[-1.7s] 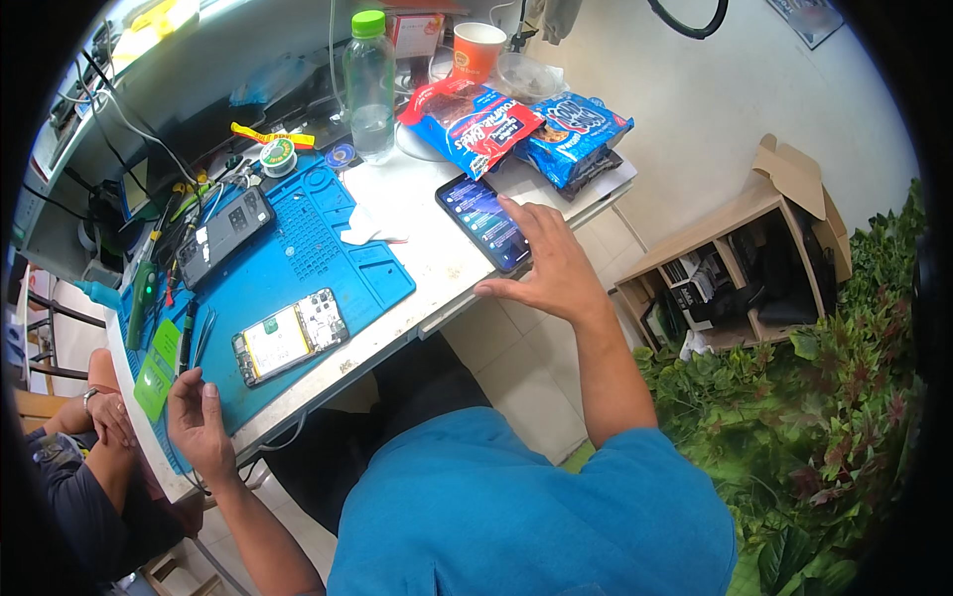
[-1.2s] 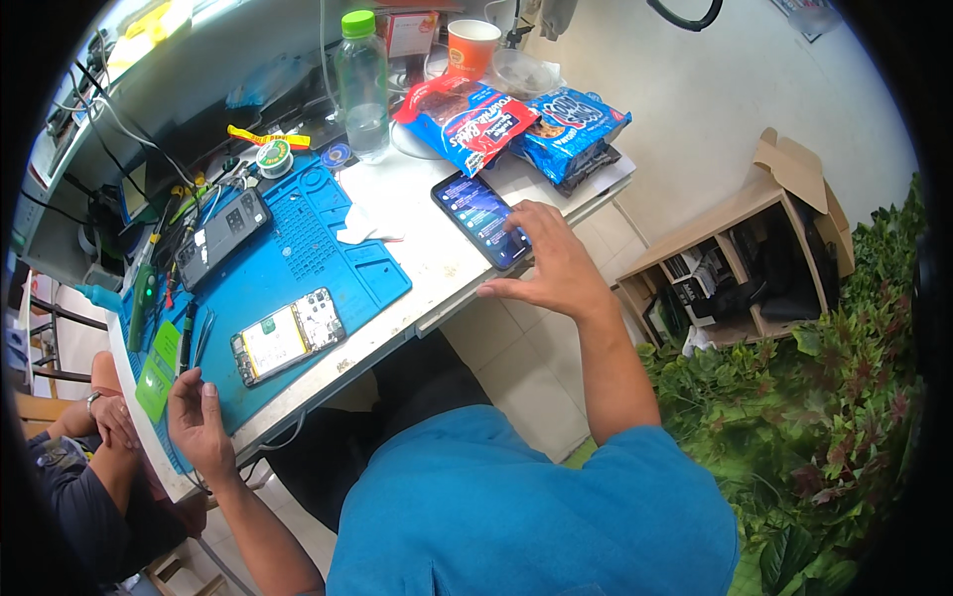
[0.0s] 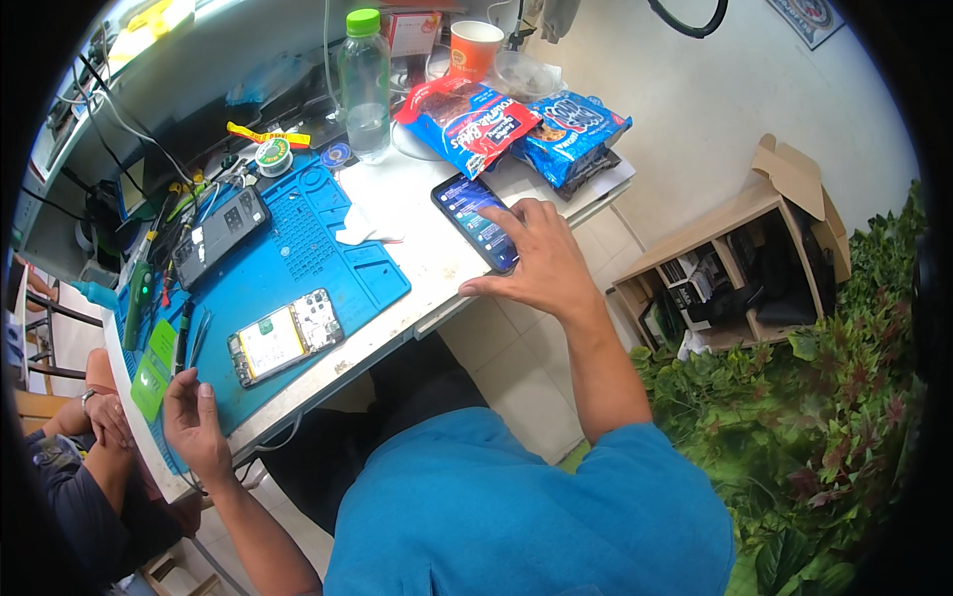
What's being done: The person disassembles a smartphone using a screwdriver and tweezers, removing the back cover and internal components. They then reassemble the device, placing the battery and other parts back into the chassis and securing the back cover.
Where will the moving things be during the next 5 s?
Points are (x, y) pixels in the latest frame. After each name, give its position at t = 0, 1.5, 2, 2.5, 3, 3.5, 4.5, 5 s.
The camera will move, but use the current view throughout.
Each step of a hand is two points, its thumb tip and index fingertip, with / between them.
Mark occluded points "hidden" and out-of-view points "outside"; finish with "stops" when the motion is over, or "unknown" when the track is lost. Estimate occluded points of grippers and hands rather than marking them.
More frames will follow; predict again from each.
left hand: (201, 388)/(190, 372) (197, 391)/(188, 375) (197, 392)/(187, 377) (197, 391)/(188, 376) (198, 390)/(188, 374) (208, 381)/(197, 367) (196, 330)/(202, 305) (192, 319)/(201, 297)
right hand: (464, 297)/(488, 211) (476, 299)/(517, 198) (478, 300)/(516, 195) (481, 300)/(506, 210) (474, 303)/(499, 212) (492, 281)/(527, 191) (315, 437)/(291, 408) (324, 451)/(309, 427)

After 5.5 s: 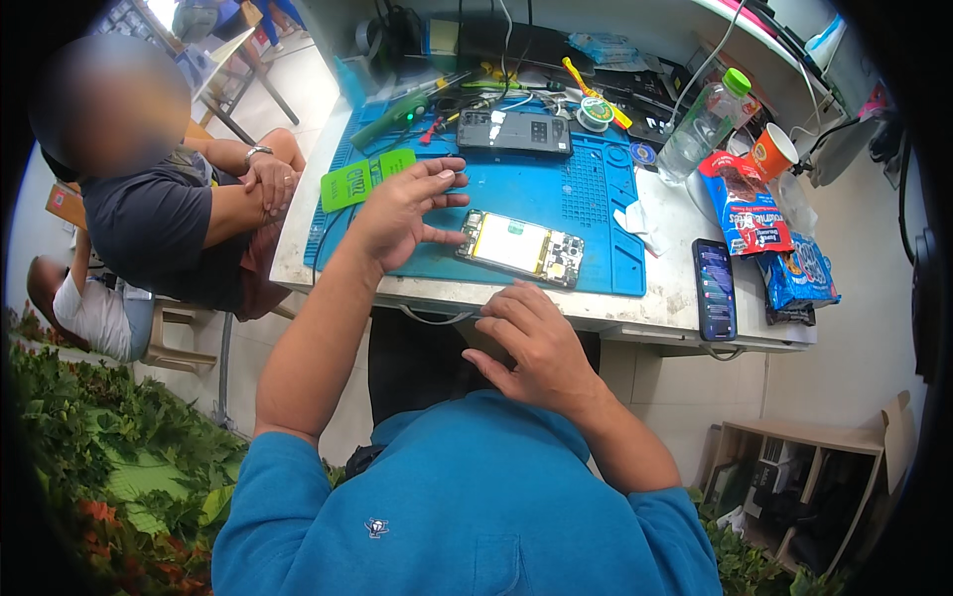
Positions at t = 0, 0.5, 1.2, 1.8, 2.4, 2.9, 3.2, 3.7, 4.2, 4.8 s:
left hand: (448, 169)/(463, 164) (469, 216)/(479, 181) (454, 219)/(468, 186) (462, 219)/(474, 191) (447, 227)/(454, 196) (436, 259)/(439, 221) (446, 263)/(455, 238) (447, 270)/(460, 247) (441, 273)/(458, 258) (440, 275)/(459, 259)
right hand: (473, 356)/(484, 328) (478, 353)/(488, 326) (480, 344)/(492, 317) (502, 268)/(508, 228) (498, 269)/(484, 229) (497, 270)/(471, 244) (498, 272)/(472, 246) (499, 274)/(476, 244) (498, 274)/(471, 249) (500, 272)/(481, 255)

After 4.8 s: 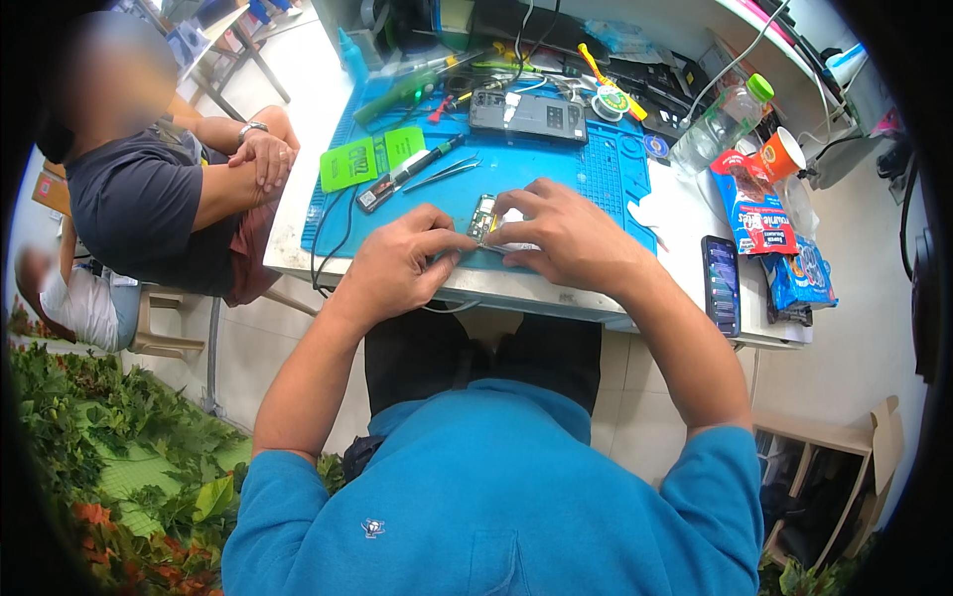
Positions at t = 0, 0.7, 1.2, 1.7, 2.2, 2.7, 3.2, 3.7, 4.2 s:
metal tweezers: (442, 173) (442, 173) (442, 173) (444, 171) (430, 174) (448, 214) (449, 214) (452, 189) hidden
left hand: (448, 261)/(469, 245) (379, 171)/(385, 151) (363, 156)/(366, 140) (444, 174)/(446, 164) (430, 174)/(430, 169) (463, 211)/(454, 209) (464, 217)/(457, 214) (459, 195)/(454, 192) (459, 196)/(454, 197)
right hand: (510, 260)/(492, 242) (510, 264)/(488, 220) (500, 257)/(500, 189) stops

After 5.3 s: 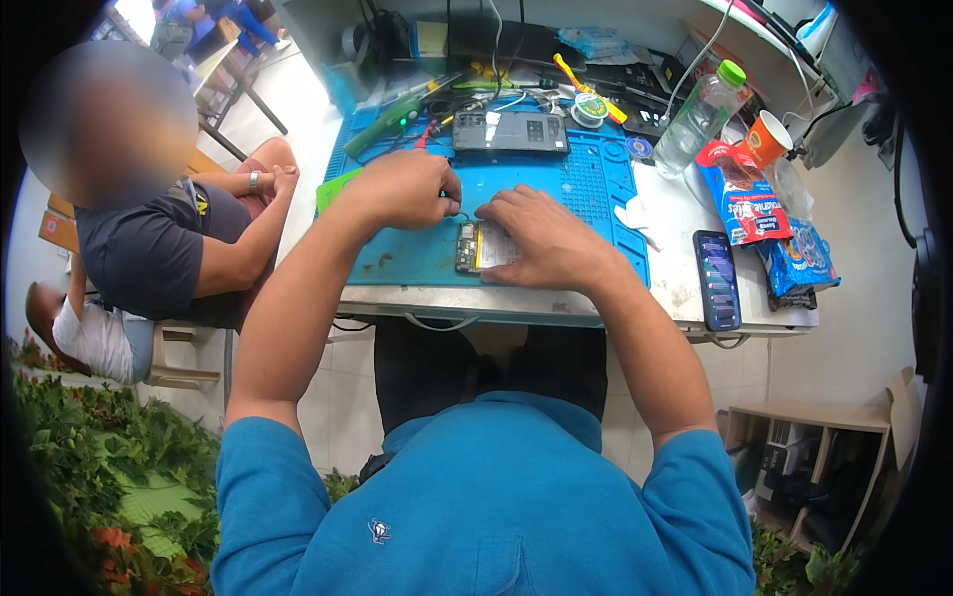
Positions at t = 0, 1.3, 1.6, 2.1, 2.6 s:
metal tweezers: (450, 207) (410, 206) hidden hidden hidden
left hand: (446, 212)/(448, 204) (456, 236)/(448, 235) (465, 231)/(443, 237) (463, 229)/(445, 224) (457, 230)/(441, 232)
right hand: (490, 276)/(482, 219) (492, 271)/(482, 222) (490, 274)/(480, 222) (488, 274)/(480, 222) (487, 289)/(470, 235)

